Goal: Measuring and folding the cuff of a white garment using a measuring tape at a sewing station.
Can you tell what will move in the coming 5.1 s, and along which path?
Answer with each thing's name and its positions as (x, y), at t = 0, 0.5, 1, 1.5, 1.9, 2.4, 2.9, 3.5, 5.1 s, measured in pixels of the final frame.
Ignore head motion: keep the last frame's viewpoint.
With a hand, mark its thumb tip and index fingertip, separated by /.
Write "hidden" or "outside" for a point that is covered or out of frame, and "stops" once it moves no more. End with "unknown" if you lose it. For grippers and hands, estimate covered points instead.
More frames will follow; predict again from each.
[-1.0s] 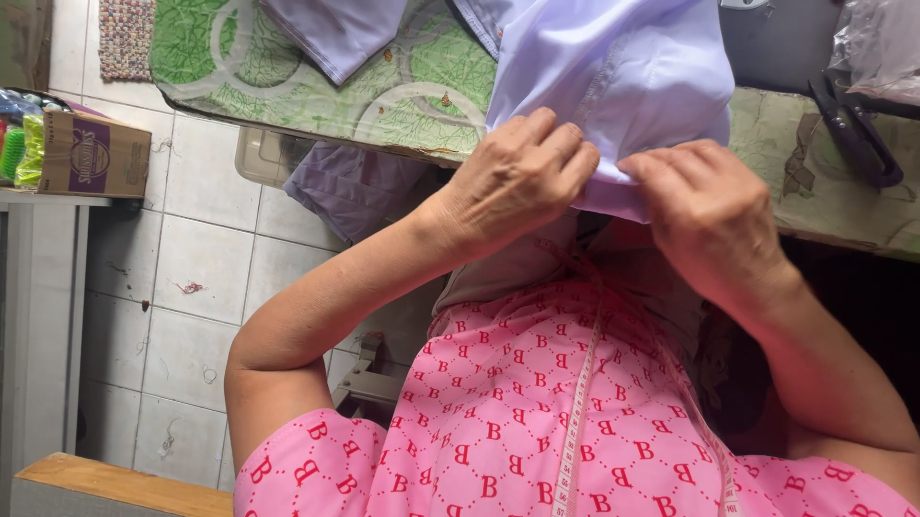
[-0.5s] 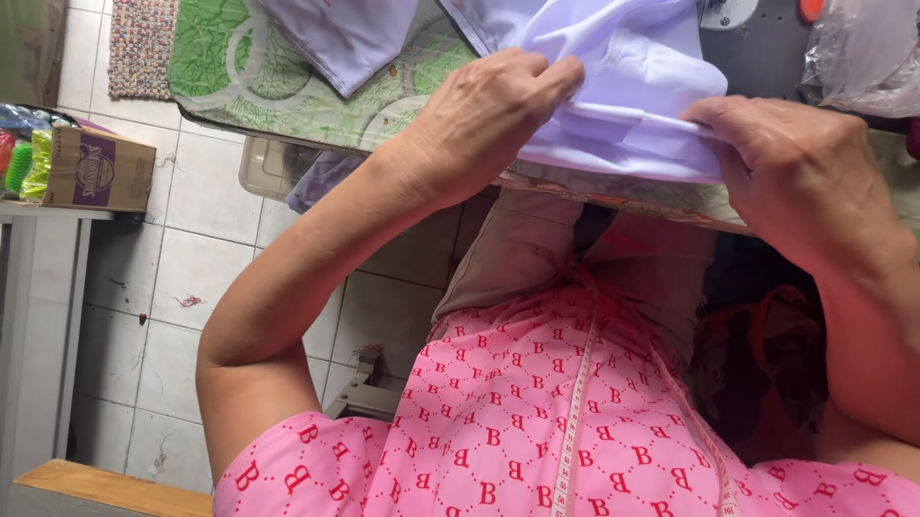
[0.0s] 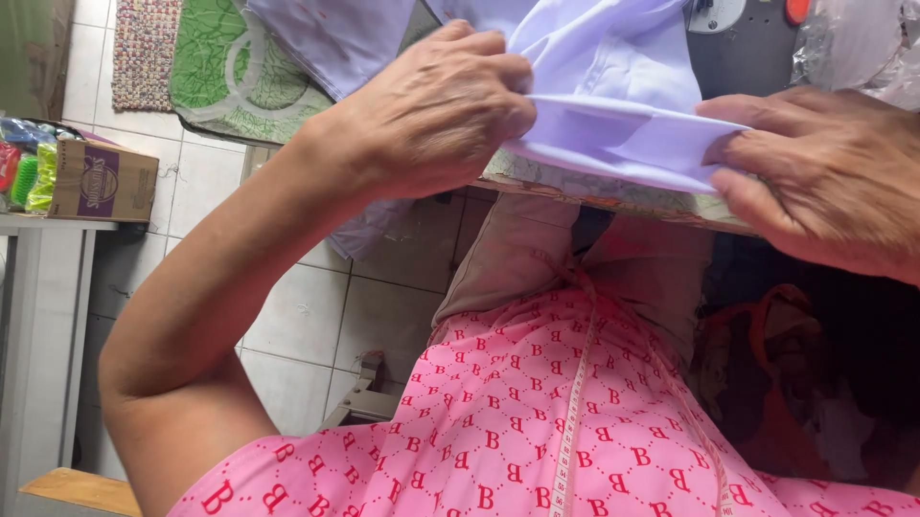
pale lavender-white trousers: (597, 72) (597, 92) outside outside outside outside outside outside (552, 50)
left hand: (504, 133)/(481, 142) (493, 179)/(488, 180) (540, 157)/(575, 143) outside outside outside outside (561, 35)/(556, 43) unknown
right hand: (725, 172)/(708, 159) (706, 218)/(713, 239) (613, 199)/(635, 106) (656, 162)/(636, 53) (636, 99)/(577, 48) outside (495, 88)/(469, 50) (785, 158)/(825, 93) (646, 240)/(635, 242)

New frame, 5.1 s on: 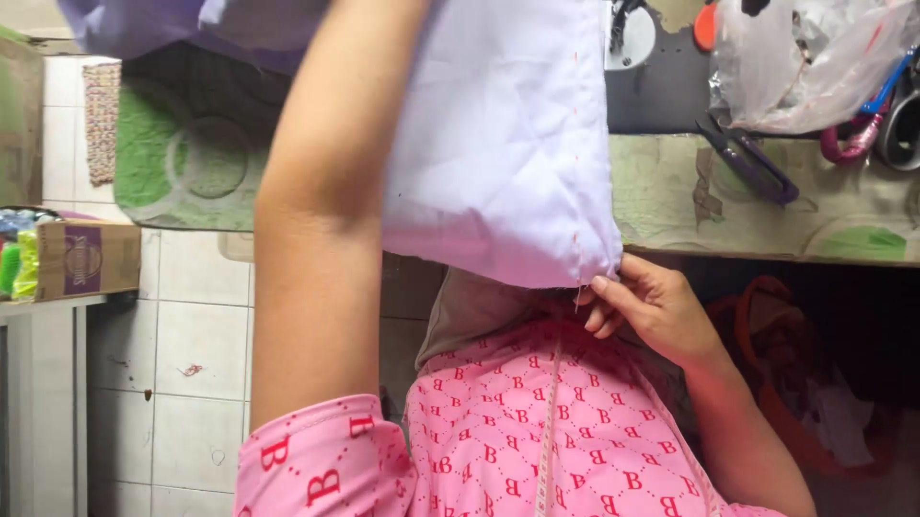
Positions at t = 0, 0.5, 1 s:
pale lavender-white trousers: (482, 115) (485, 143) (472, 127)
right hand: (599, 282)/(589, 284) (586, 196)/(566, 142) (542, 155)/(543, 70)

